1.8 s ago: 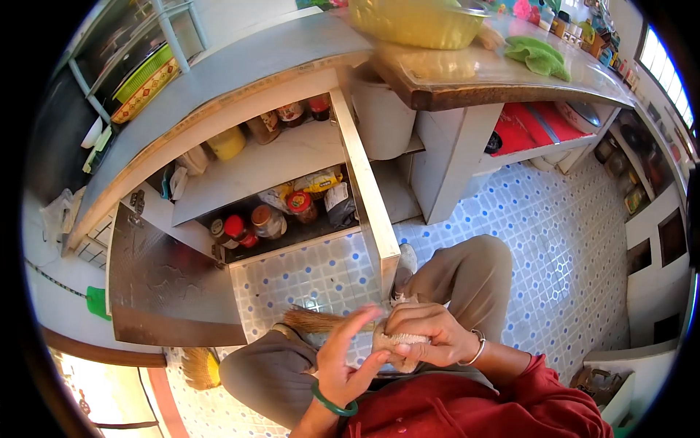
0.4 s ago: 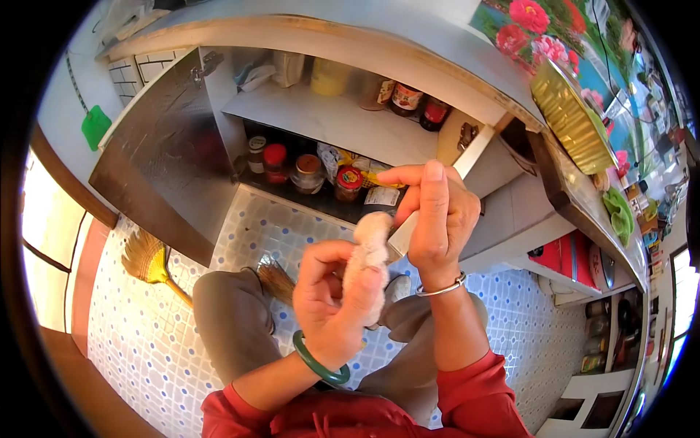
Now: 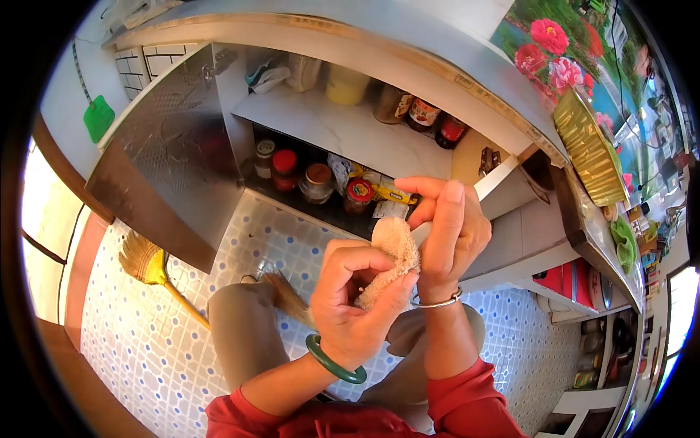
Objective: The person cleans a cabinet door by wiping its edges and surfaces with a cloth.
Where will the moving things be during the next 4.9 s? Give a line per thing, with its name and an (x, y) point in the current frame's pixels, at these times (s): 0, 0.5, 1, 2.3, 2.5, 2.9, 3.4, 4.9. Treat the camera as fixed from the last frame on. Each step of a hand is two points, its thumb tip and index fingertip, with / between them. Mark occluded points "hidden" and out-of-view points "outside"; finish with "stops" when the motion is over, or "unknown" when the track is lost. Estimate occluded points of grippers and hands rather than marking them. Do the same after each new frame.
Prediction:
beige cleaning cloth: (394, 257) (371, 240) (360, 272) (324, 288) (366, 290) (374, 297) (411, 280) (333, 288)
white brick-pattern cabinet door: (454, 208) (441, 201) (437, 209) (443, 226) (436, 234) (444, 233) (457, 225) (414, 238)
left hand: (408, 280)/(388, 262) (376, 252)/(361, 235) (371, 262)/(359, 254) (395, 283)/(383, 275) (370, 278)/(363, 274) (372, 293)/(371, 281) (434, 297)/(409, 272) (358, 282)/(348, 279)
right hand: (455, 187)/(406, 191) (438, 174)/(393, 170) (447, 185)/(398, 186) (470, 219)/(418, 203) (468, 216)/(413, 202) (479, 227)/(425, 214) (479, 237)/(430, 217) (461, 219)/(412, 200)

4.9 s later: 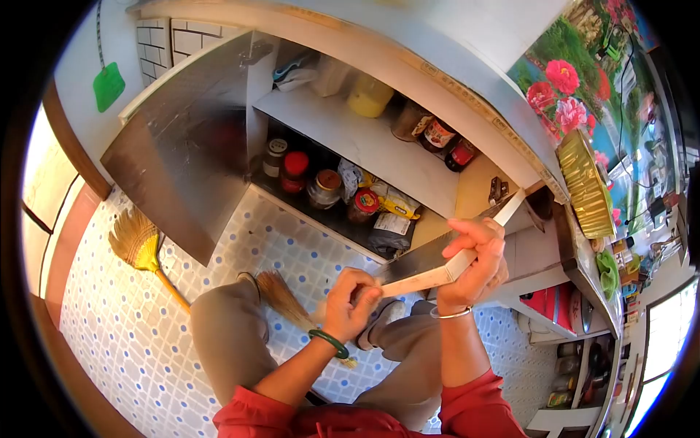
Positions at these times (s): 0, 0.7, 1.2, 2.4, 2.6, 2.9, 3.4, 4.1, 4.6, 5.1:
beige cleaning cloth: (355, 293) (344, 298) (344, 305) (421, 265) (387, 280) (340, 317) (355, 303) (376, 303) (339, 300) (342, 332)
white brick-pattern cabinet door: (440, 254) (446, 249) (459, 252) (453, 240) (445, 249) (453, 257) (451, 255) (457, 250) (434, 250) (437, 275)
left hand: (380, 290)/(370, 286) (409, 283)/(397, 276) (450, 281)/(437, 272) (435, 276)/(419, 266) (399, 283)/(388, 279) (422, 292)/(407, 283) (424, 298)/(408, 287) (478, 301)/(466, 293) (400, 293)/(385, 288) (337, 294)/(334, 292)
right hand: (498, 243)/(454, 223) (494, 241)/(453, 220) (498, 240)/(453, 223) (496, 250)/(453, 221) (493, 246)/(451, 223) (500, 255)/(457, 230) (501, 260)/(457, 232) (507, 271)/(461, 242) (492, 254)/(451, 226) (497, 258)/(454, 231)

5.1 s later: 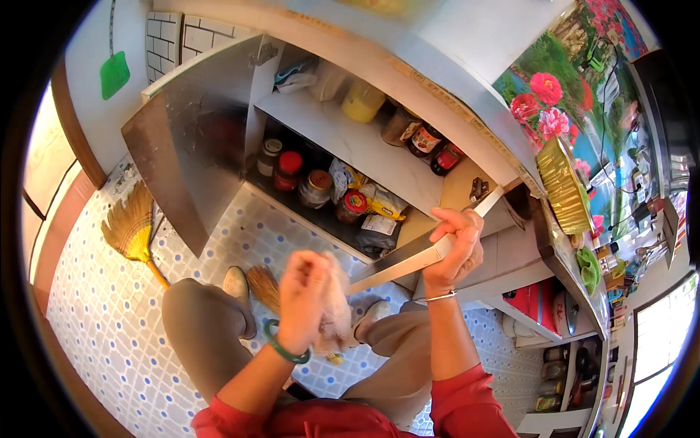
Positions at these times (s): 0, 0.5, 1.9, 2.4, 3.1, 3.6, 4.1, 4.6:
beige cleaning cloth: (334, 307) (334, 293) (414, 211) (339, 306) (304, 289) (321, 316) (372, 303) (378, 312)
white brick-pattern cabinet door: (421, 247) (430, 250) (457, 234) (459, 228) (385, 238) (386, 241) (406, 238) (412, 237)
left hand: (330, 269)/(327, 269) (331, 290)/(335, 282) (426, 217)/(404, 188) (328, 269)/(314, 263) (307, 286)/(300, 288) (321, 308)/(313, 306) (369, 305)/(368, 296) (359, 302)/(373, 311)
right hand: (473, 229)/(436, 211) (479, 239)/(443, 220) (469, 230)/(445, 215) (468, 234)/(444, 217) (482, 249)/(454, 236) (477, 241)/(467, 207) (445, 219)/(426, 194) (384, 326)/(404, 303)

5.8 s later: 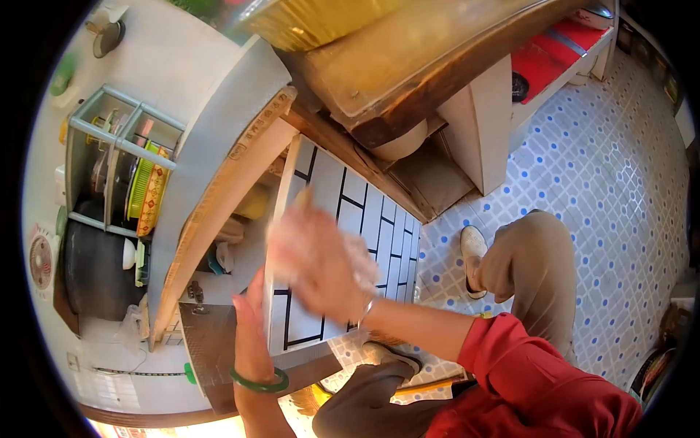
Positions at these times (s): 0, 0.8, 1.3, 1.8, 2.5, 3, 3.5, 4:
beige cleaning cloth: (328, 252) (404, 286) (417, 242) (421, 265) (425, 271) (389, 285) (345, 307) (332, 341)
white brick-pattern cabinet door: (348, 241) (358, 262) (363, 256) (358, 252) (355, 255) (345, 249) (344, 230) (352, 241)
left hand: (230, 288)/(268, 264) (256, 297)/(282, 258) (269, 298)/(288, 265) (279, 301)/(277, 276) (265, 294)/(271, 280) (243, 295)/(276, 272) (256, 352)/(289, 292) (272, 359)/(283, 288)
right hand: (290, 271)/(274, 240) (380, 275)/(387, 253) (389, 235)/(385, 216) (414, 260)/(419, 255) (418, 278)/(424, 275) (384, 292)/(392, 282) (336, 335)/(341, 289) (333, 373)/(320, 353)

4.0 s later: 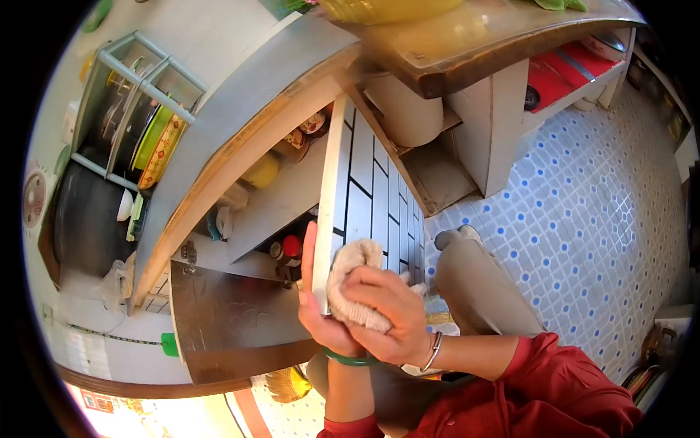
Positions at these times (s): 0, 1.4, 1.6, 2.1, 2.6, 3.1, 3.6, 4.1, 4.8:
beige cleaning cloth: (359, 283) (369, 244) (380, 297) (361, 289) (348, 294) (355, 291) (357, 293) (365, 294) (363, 291)
white brick-pattern cabinet door: (374, 203) (385, 198) (382, 210) (374, 205) (370, 205) (369, 202) (363, 208) stops
left hand: (295, 293)/(312, 226) (304, 290)/(312, 230) (287, 295)/(307, 237) (289, 294)/(315, 243) (309, 321)/(294, 284) (318, 316)/(294, 269) (280, 293)/(306, 247) (274, 291)/(299, 244) (272, 289)/(297, 243)
right hand: (353, 322)/(347, 293) (360, 267)/(358, 245) (372, 319)/(363, 302) (356, 310)/(346, 297) (336, 321)/(328, 306) (346, 315)/(337, 299) (353, 319)/(346, 306) (360, 311)/(352, 299) (356, 309)/(347, 299)

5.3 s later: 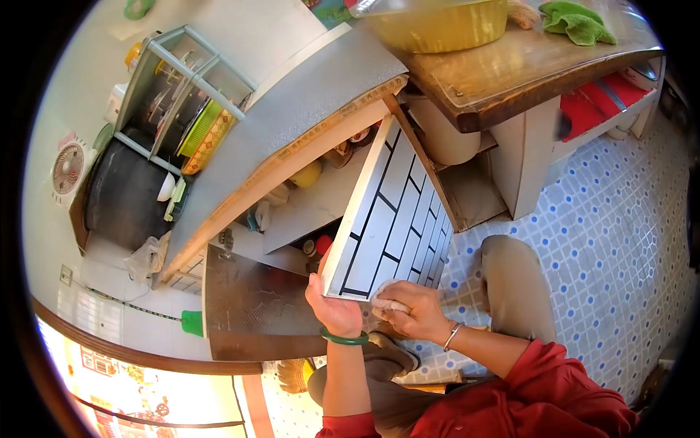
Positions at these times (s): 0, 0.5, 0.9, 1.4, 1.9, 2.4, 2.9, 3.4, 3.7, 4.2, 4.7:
beige cleaning cloth: (389, 300) (406, 322) (408, 322) (419, 331) (435, 322) (431, 313) (429, 297) (407, 301) (400, 302) (386, 302) (390, 300)
white brick-pattern cabinet door: (394, 221) (394, 221) (411, 227) (411, 227) (411, 227) (418, 226) (415, 220) (411, 219) (409, 219) stops
left hand: (304, 277)/(333, 246) (315, 278)/(339, 250) (409, 349)/(374, 328) (348, 336)/(377, 319) (386, 335)/(399, 334) (373, 245)/(370, 216) (385, 248)/(379, 218) (366, 253)/(365, 220) (360, 257)/(361, 220) (354, 258)/(356, 223) (353, 259)/(356, 223)
right hand: (388, 307)/(379, 296) (431, 304)/(396, 297) (425, 302)/(392, 297) (424, 307)/(400, 306) (447, 313)/(413, 303) (430, 295)/(404, 286) (419, 322)/(410, 296) (402, 325)/(393, 305) (392, 322)/(382, 302) (383, 322)/(373, 299) (388, 321)/(375, 300)

